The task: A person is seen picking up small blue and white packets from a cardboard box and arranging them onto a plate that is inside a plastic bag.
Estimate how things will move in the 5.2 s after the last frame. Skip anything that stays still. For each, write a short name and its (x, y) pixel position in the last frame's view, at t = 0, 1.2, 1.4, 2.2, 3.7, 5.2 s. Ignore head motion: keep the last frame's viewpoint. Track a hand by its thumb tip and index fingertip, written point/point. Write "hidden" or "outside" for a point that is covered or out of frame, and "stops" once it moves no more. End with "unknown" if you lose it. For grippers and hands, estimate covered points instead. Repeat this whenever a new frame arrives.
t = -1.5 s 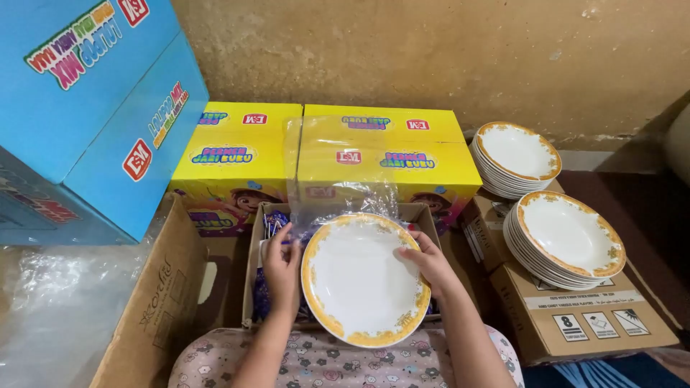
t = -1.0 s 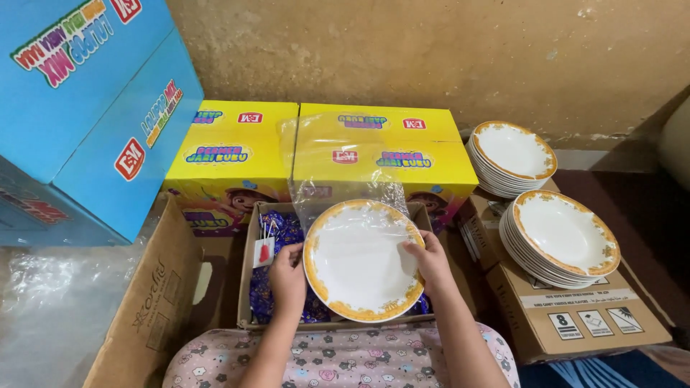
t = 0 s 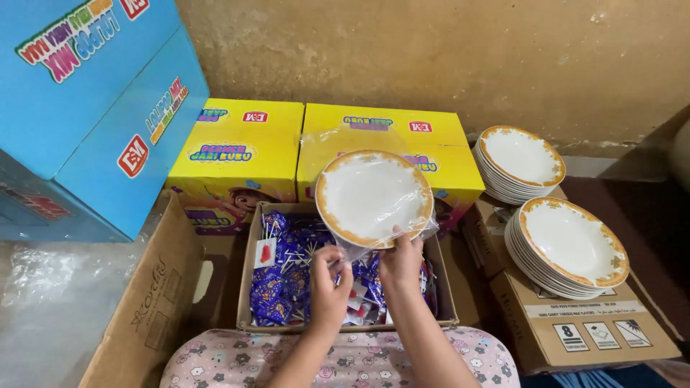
white plate with gold rim: (374, 199) (332, 270) (332, 270) (333, 281) (338, 299) (336, 290)
clear plastic bag: (367, 194) (334, 264) (336, 278) (337, 295) (343, 303) (339, 292)
left hand: (348, 266)/(342, 256) (293, 317)/(292, 306) (286, 323)/(304, 319) (287, 331)/(284, 310) (281, 330)/(278, 313) (302, 332)/(276, 308)
right hand: (396, 227)/(411, 216) (405, 310)/(411, 284) (402, 307)/(394, 303) (403, 329)/(407, 306) (412, 318)/(418, 310) (394, 324)/(401, 306)

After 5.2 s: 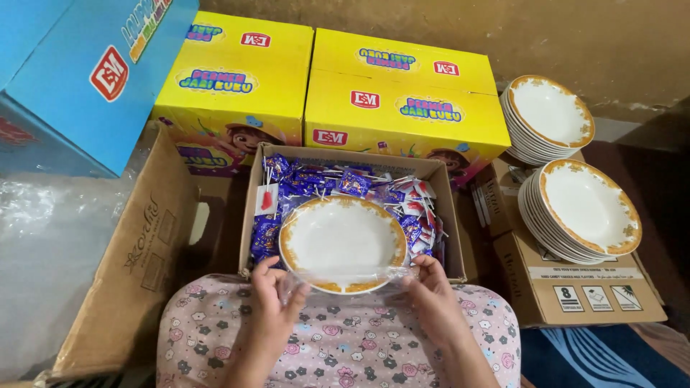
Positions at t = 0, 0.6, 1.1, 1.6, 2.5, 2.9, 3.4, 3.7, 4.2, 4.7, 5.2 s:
white plate with gold rim: (343, 245) (343, 242) (351, 258) (342, 234) (373, 142) (383, 106) stops
clear plastic bag: (345, 246) (345, 245) (352, 255) (346, 236) (379, 149) (386, 110) stops
blue and white lollipop packet: hidden hidden hidden hidden hidden hidden hidden hidden hidden (382, 123) (388, 89)
left hand: (307, 286)/(278, 259) (292, 275)/(293, 265) (285, 277)/(284, 269) (342, 270)/(342, 236) (377, 109)/(387, 97) (399, 75)/(405, 75) (369, 157)/(373, 137) (340, 234)/(340, 217) (316, 228)/(323, 217) (334, 210)/(336, 204) (337, 210)/(338, 202)
right hand: (402, 282)/(410, 264) (409, 274)/(406, 264) (420, 276)/(428, 266) (420, 273)/(412, 280) (474, 186)/(451, 166) (429, 170)/(431, 154) (416, 207)/(408, 203) (402, 210)/(390, 205) (427, 219)/(425, 227) (405, 155)/(401, 159) (385, 136)/(387, 133)

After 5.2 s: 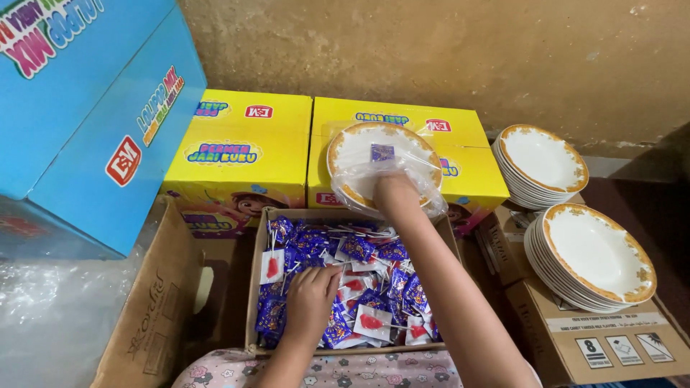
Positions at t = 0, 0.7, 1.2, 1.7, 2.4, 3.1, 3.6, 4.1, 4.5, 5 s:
blue and white lollipop packet: hidden (382, 230) (394, 187) (395, 166) stops
blue and white lollipop packet: hidden hidden hidden hidden hidden (399, 260) (388, 225) (369, 168) (362, 159) (362, 159)
blue and white lollipop packet: hidden hidden hidden hidden hidden hidden (347, 261) (353, 262) (352, 260) (398, 200)
left hand: (340, 278)/(341, 269) (371, 277)/(374, 266) (389, 214)/(388, 216) (394, 195)/(388, 182) (375, 257)/(387, 243) (366, 294)/(383, 267) (351, 295)/(350, 282) (334, 295)/(349, 278) (340, 295)/(352, 277) (378, 238)/(387, 218)
right hand: (383, 198)/(385, 194) (433, 259)/(421, 253) (421, 262)/(413, 254) (412, 268)/(405, 260) (411, 245)/(403, 234) (429, 269)/(424, 277) (406, 241)/(404, 236) (385, 196)/(378, 191) (380, 197)/(373, 180) (439, 272)/(429, 268)

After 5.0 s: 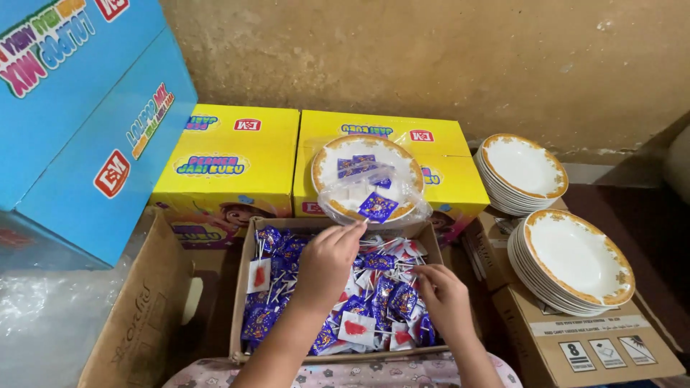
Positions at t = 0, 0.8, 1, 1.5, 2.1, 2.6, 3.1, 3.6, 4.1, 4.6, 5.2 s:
blue and white lollipop packet: (377, 207) (384, 185) (384, 185) (384, 185) (384, 185) (384, 185) (384, 185) (384, 185) hidden hidden hidden
blue and white lollipop packet: hidden hidden hidden hidden (405, 273) (372, 205) (354, 174) (354, 171) hidden hidden hidden
blue and white lollipop packet: hidden hidden hidden hidden (335, 289) (339, 262) (334, 260) (368, 205) (376, 168) (383, 183) (383, 183)
left hand: (359, 244)/(366, 224) (379, 225)/(393, 209) (335, 297)/(343, 274) (313, 304)/(316, 281) (308, 305)/(309, 302) (318, 286)/(319, 280) (316, 287)/(318, 280) (358, 234)/(357, 236) (378, 191)/(380, 192) (375, 215)/(386, 195) (330, 293)/(323, 296)
right hand: (421, 277)/(411, 273) (394, 292)/(383, 271) (387, 291)/(383, 290) (397, 282)/(392, 276) (431, 285)/(430, 291) (391, 230)/(392, 229) (349, 191)/(360, 202) (439, 238)/(435, 232) (421, 243)/(417, 237) (400, 279)/(397, 280) (382, 296)/(381, 294)

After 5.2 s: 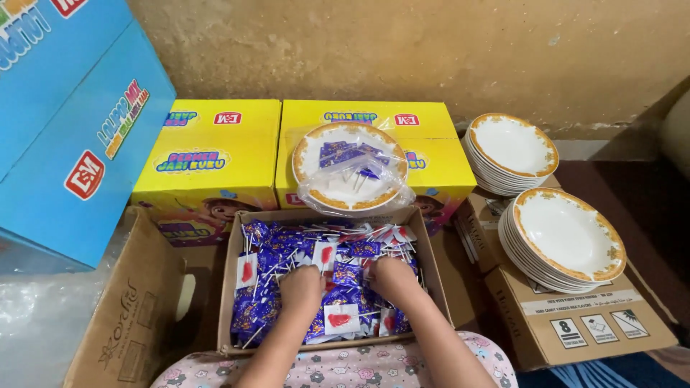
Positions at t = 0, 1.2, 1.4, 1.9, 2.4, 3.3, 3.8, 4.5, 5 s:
blue and white lollipop packet: hidden (314, 246) (315, 242) (318, 240) (345, 198) (355, 161) hidden hidden hidden
blue and white lollipop packet: hidden hidden hidden hidden hidden hidden hidden (381, 234) (359, 169)
left hand: (324, 282)/(317, 285) (314, 274)/(318, 277) (315, 273)/(317, 273) (325, 270)/(324, 268) (333, 226)/(336, 227) (358, 183)/(359, 177) (336, 281)/(344, 277) (317, 274)/(318, 269) (314, 275)/(317, 270)
right hand: (375, 283)/(374, 281) (357, 183)/(365, 178) (358, 177)/(359, 187) (326, 265)/(323, 259) (376, 226)/(371, 227) (402, 233)/(398, 226) (376, 260)/(371, 258) (421, 250)/(420, 245) (355, 190)/(351, 198)

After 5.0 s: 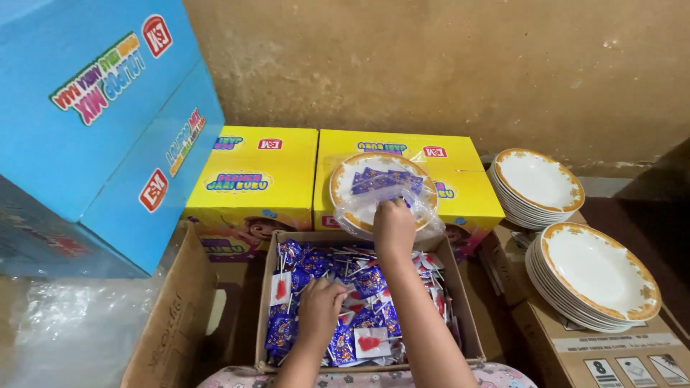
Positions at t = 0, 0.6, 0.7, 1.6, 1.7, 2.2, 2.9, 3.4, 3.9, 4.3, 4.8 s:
blue and white lollipop packet: (369, 281) (374, 237) (384, 217) (400, 186) (402, 186) (403, 191) (393, 206) (393, 206) hidden hidden hidden
blue and white lollipop packet: hidden hidden hidden hidden hidden hidden (392, 274) (403, 276) (400, 205) (403, 202) (407, 202)
blue and white lollipop packet: hidden hidden hidden hidden hidden hidden hidden hidden (349, 341) (356, 304) (424, 262)
left hand: (346, 296)/(348, 291) (355, 269)/(351, 265) (367, 246)/(366, 236) (401, 191)/(400, 179) (405, 186)/(405, 182) (407, 202)/(401, 177) (340, 295)/(347, 286) (335, 318)/(336, 317) (327, 320)/(328, 320) (320, 305)/(319, 303) (393, 294)/(391, 299)
right hand: (387, 215)/(383, 223) (436, 246)/(433, 241) (463, 242)/(458, 239) (475, 246)/(468, 242) (472, 245)/(464, 242) (457, 253)/(452, 249) (430, 286)/(427, 293) (442, 284)/(439, 281) (405, 221)/(399, 230) (395, 212)/(398, 221) (394, 286)/(392, 296)

